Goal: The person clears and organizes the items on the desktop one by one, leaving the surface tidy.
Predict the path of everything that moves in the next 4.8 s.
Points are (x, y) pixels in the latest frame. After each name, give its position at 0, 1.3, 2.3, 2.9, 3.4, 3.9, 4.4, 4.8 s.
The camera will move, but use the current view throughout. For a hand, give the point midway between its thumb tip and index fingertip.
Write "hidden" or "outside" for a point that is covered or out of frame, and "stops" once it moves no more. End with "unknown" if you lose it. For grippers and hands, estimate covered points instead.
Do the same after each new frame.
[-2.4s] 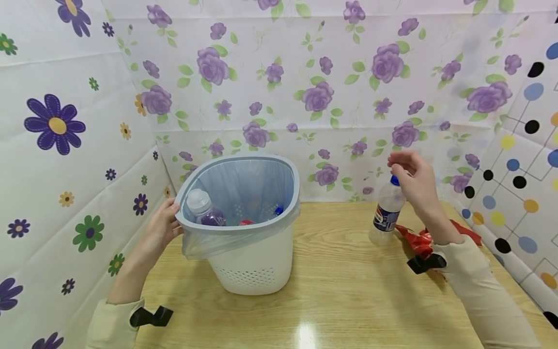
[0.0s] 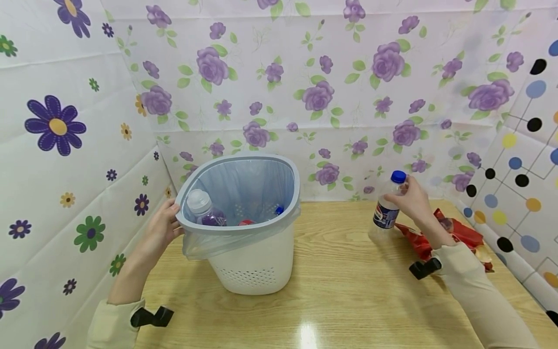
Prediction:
clear Pepsi bottle with blue cap: (388, 206) (378, 198) (373, 188) (367, 184) (361, 175) (360, 165) stops
right hand: (385, 186) (382, 178) (376, 171) (370, 167) (374, 158) (377, 149) stops

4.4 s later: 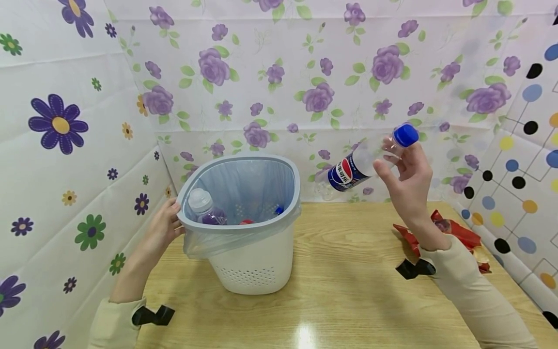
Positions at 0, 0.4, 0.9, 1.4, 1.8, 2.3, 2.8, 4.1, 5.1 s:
clear Pepsi bottle with blue cap: (359, 164) (360, 164) (361, 158) (364, 144) (342, 146) (300, 170) (264, 210) stops
right hand: (377, 148) (377, 149) (382, 142) (390, 130) (369, 133) (323, 157) (298, 174) (347, 180) (376, 187)

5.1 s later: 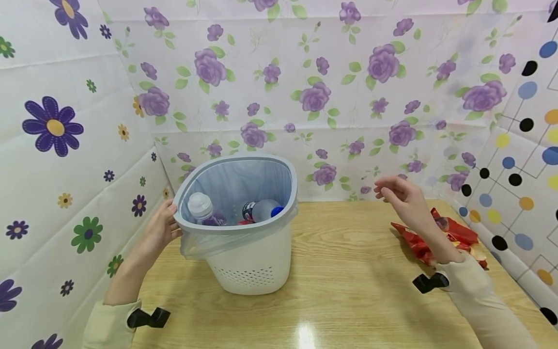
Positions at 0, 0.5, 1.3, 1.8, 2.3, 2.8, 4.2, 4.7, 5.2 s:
red snack bag: (449, 237) (449, 237) (449, 237) (449, 237) (440, 243) (437, 239) (426, 226) (417, 216) (401, 200)
right hand: (373, 186) (374, 192) (385, 202) (398, 219) (412, 234) (416, 236) (407, 223) (401, 218) (389, 207)

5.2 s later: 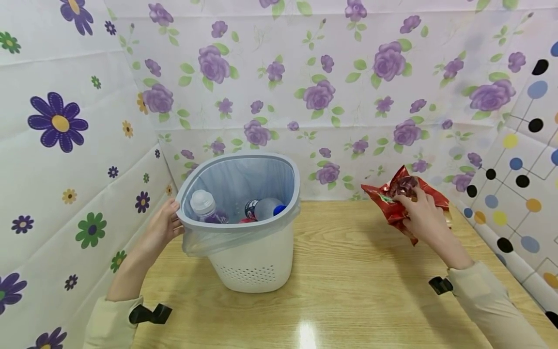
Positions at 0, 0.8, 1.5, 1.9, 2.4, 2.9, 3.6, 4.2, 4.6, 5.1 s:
red snack bag: (407, 202) (393, 190) (376, 179) (361, 171) (347, 165) (336, 157) (306, 136) (258, 144) (239, 177) (239, 177)
right hand: (393, 207) (384, 199) (369, 190) (356, 186) (344, 181) (336, 175) (308, 158) (267, 157) (259, 165) (300, 165)

